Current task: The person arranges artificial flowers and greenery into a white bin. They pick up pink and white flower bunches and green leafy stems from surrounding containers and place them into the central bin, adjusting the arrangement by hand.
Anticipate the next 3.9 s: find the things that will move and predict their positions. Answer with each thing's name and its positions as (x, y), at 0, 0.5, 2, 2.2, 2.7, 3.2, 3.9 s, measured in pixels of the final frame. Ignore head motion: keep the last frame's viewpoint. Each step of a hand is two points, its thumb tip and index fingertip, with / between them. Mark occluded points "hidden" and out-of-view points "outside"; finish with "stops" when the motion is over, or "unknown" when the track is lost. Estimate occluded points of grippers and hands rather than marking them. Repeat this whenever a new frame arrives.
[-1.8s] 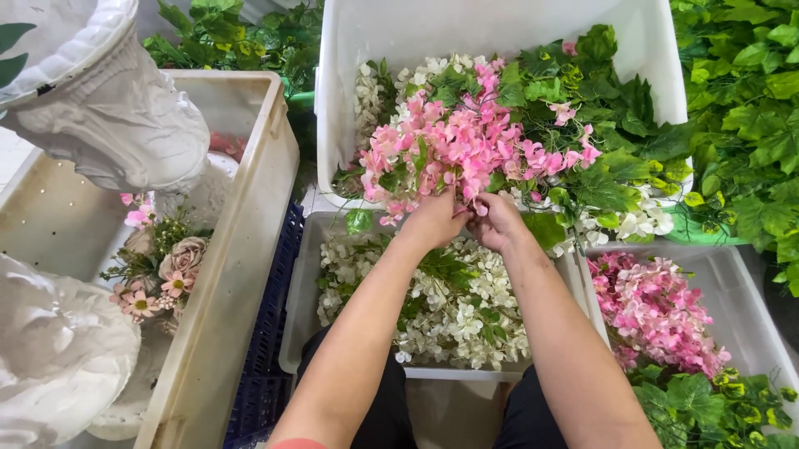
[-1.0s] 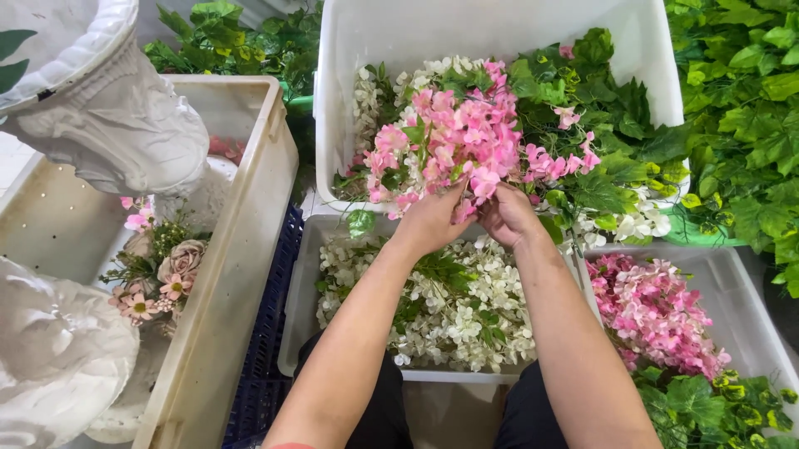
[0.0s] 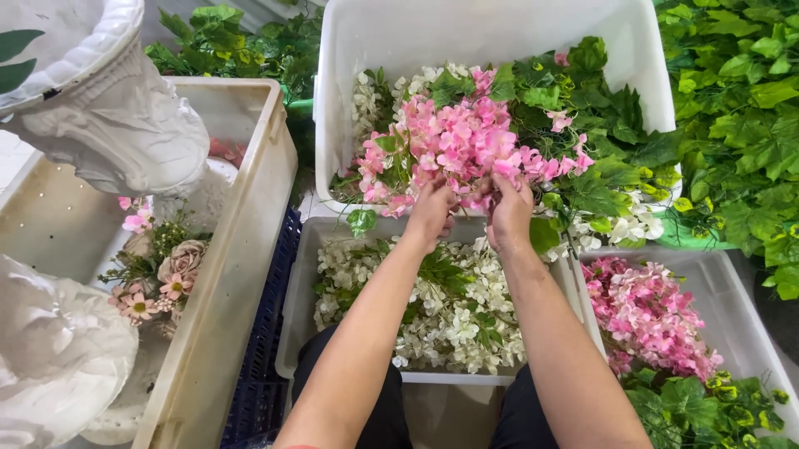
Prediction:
pink artificial flower bunch: (449, 148) (448, 151) (448, 151) (448, 150) (445, 140) (441, 129) (439, 137)
left hand: (451, 196)/(445, 179) (450, 186)/(446, 183) (448, 220)/(446, 226) (446, 211)/(439, 217) (432, 172)/(440, 173) (371, 151)/(379, 146) (463, 246)/(476, 248)
right hand: (497, 174)/(497, 174) (487, 174)/(490, 177) (494, 175)/(486, 182) (475, 184)/(473, 195) (483, 190)/(481, 187) (527, 191)/(526, 187) (486, 186)/(491, 189)

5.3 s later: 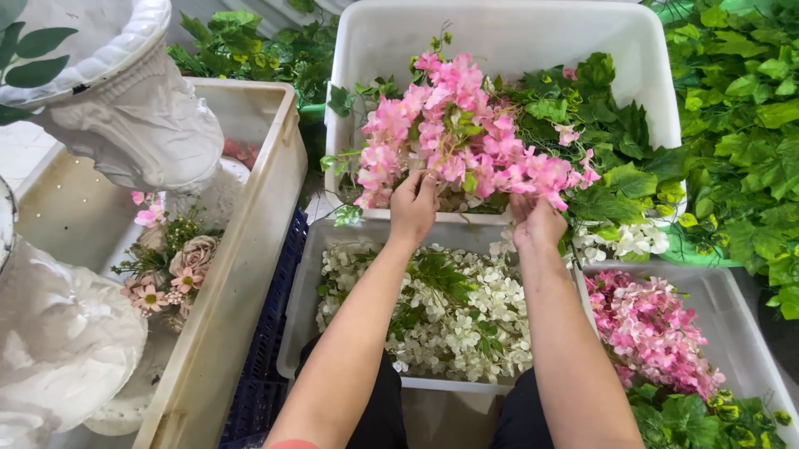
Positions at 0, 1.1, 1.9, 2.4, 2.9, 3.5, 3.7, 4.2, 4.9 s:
pink artificial flower bunch: (452, 135) (442, 140) (437, 134) (430, 143) (427, 138) (433, 144) (435, 144) (439, 145) (441, 151)
white artificial flower garland: hidden (471, 144) (472, 162) (449, 148) (465, 164) (437, 178) (435, 181) (478, 180) (455, 190)
left hand: (429, 173)/(442, 180) (489, 238)/(487, 218) (429, 196)/(421, 193) (452, 205)/(451, 199) (468, 191)/(474, 194) (443, 192)/(437, 194) (431, 196)/(428, 198) (481, 231)/(485, 219) (470, 201)/(453, 192)
right hand: (538, 198)/(537, 197) (470, 196)/(486, 186) (498, 195)/(498, 187) (462, 203)/(463, 195) (482, 176)/(469, 169) (445, 234)/(432, 217) (446, 255)/(432, 230) (464, 188)/(476, 206) (440, 242)/(436, 227)

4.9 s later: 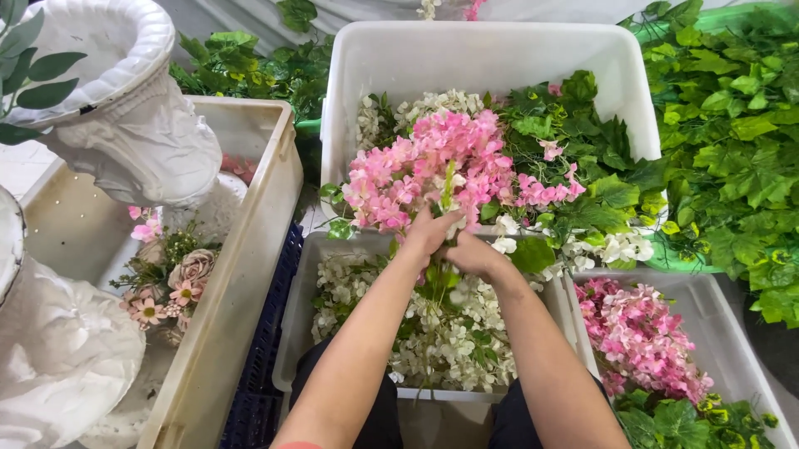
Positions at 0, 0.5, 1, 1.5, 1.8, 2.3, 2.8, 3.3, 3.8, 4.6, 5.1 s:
pink artificial flower bunch: (432, 165) (432, 166) (435, 168) (450, 164) (449, 164) (444, 158) (442, 159) (445, 162) (434, 164) (442, 165) (447, 167)
white artificial flower garland: (447, 202) (427, 203) (448, 207) (459, 218) (453, 222) (447, 225) (453, 224) (456, 237) (455, 237) (432, 243) (435, 241)
left hand: (461, 212)/(444, 204) (445, 214)/(434, 216) (478, 232)/(469, 247) (478, 253)/(463, 262) (462, 242)/(461, 228) (462, 194)/(445, 191) (457, 220)/(461, 211) (444, 200)/(451, 203) (422, 191)/(404, 163) (440, 210)/(440, 205) (452, 213)/(446, 206)
right hand: (433, 251)/(429, 238) (446, 262)/(441, 256) (459, 203)/(463, 232) (486, 195)/(482, 200) (486, 190)/(473, 202) (467, 207)/(469, 206) (469, 209)/(461, 213) (455, 215)/(450, 220) (468, 216)/(464, 215) (468, 203)/(457, 214) (477, 189)/(460, 198)

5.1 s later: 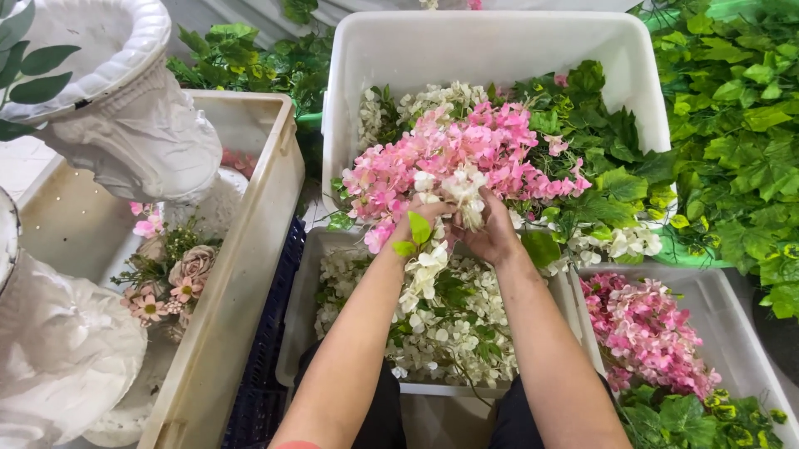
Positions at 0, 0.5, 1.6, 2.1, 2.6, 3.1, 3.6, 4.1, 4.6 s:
white artificial flower garland: (437, 234) (450, 230) (444, 226) (445, 224) (445, 226) (445, 224) (451, 235) (450, 242) (450, 244)
left hand: (454, 206)/(449, 199) (455, 235)/(457, 228) (456, 217)/(454, 218) (461, 205)/(436, 201) (452, 209)/(446, 213) (445, 206)/(435, 210) (455, 216)/(453, 221) (452, 227)/(445, 231) (452, 233)/(449, 235)
right hand: (480, 182)/(463, 191) (499, 180)/(480, 179) (471, 203)/(467, 197) (460, 204)/(460, 201) (458, 217)/(457, 217) (458, 214)/(453, 218) (478, 188)/(474, 182) (486, 192)/(481, 190) (476, 196)/(473, 192)

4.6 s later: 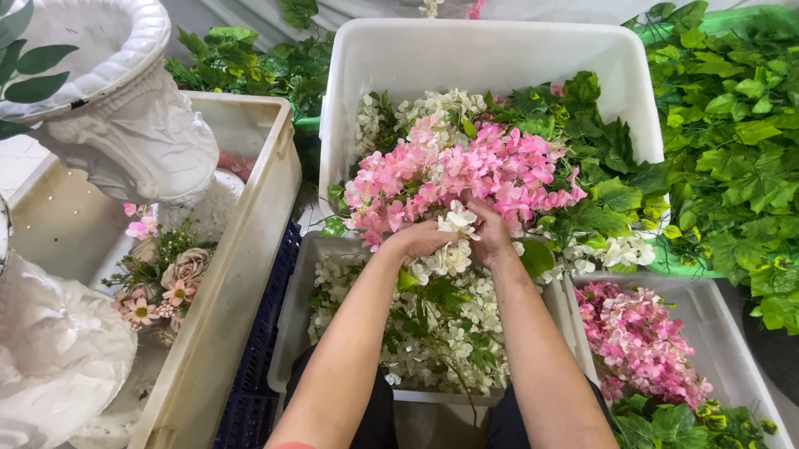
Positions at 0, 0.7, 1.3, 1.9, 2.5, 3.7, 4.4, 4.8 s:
pink artificial flower bunch: (459, 173) (462, 173) (460, 174) (466, 178) (472, 183) (477, 199) stops
white artificial flower garland: (449, 249) (447, 257) (442, 245) (447, 259) (445, 270) (451, 285) (481, 271) (473, 307)
left hand: (451, 239)/(448, 241) (443, 250)/(446, 247) (432, 238)/(433, 231) (450, 233)/(448, 237) (460, 250)/(456, 252) (469, 269)/(451, 255) (491, 269)/(478, 273) (453, 316)/(456, 323)
right hand: (475, 202)/(473, 199) (482, 201)/(479, 199) (484, 200)/(472, 193) (490, 194)/(482, 201) (478, 210)/(484, 214) (455, 220)/(485, 206) (492, 208)/(500, 215) (518, 204)/(518, 206)

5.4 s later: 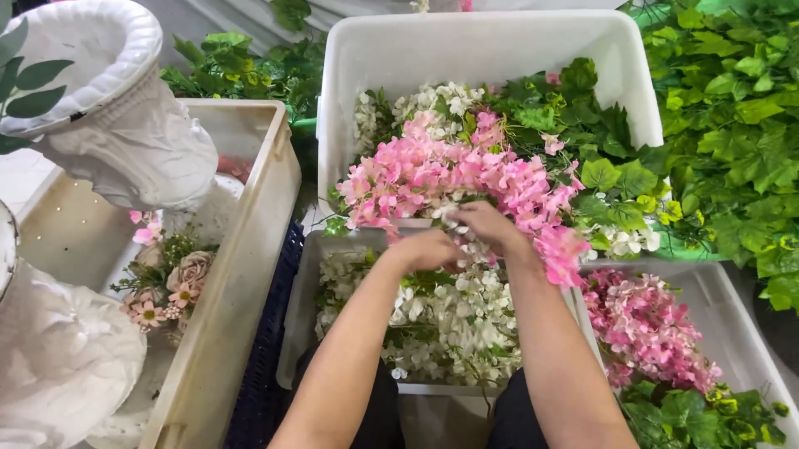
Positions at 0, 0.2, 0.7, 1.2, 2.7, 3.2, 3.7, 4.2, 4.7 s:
white artificial flower garland: (464, 259) (462, 262) (433, 284) (420, 272) (404, 284) (395, 294) (435, 289) (423, 294) (409, 338)
left hand: (465, 254)/(455, 266) (428, 208)/(434, 218) (456, 218)/(458, 219) (468, 245)/(469, 244) (437, 210)/(441, 205) (359, 199)/(359, 192) (336, 221)/(338, 215) (233, 217)/(234, 208) (305, 212)/(306, 205)
right hand: (449, 216)/(449, 220) (451, 228)/(448, 231) (467, 194)/(459, 204) (466, 190)/(466, 202) (456, 250)/(431, 235) (406, 343)/(415, 332) (459, 273)/(454, 280) (509, 299)/(513, 291) (499, 298)/(514, 298)

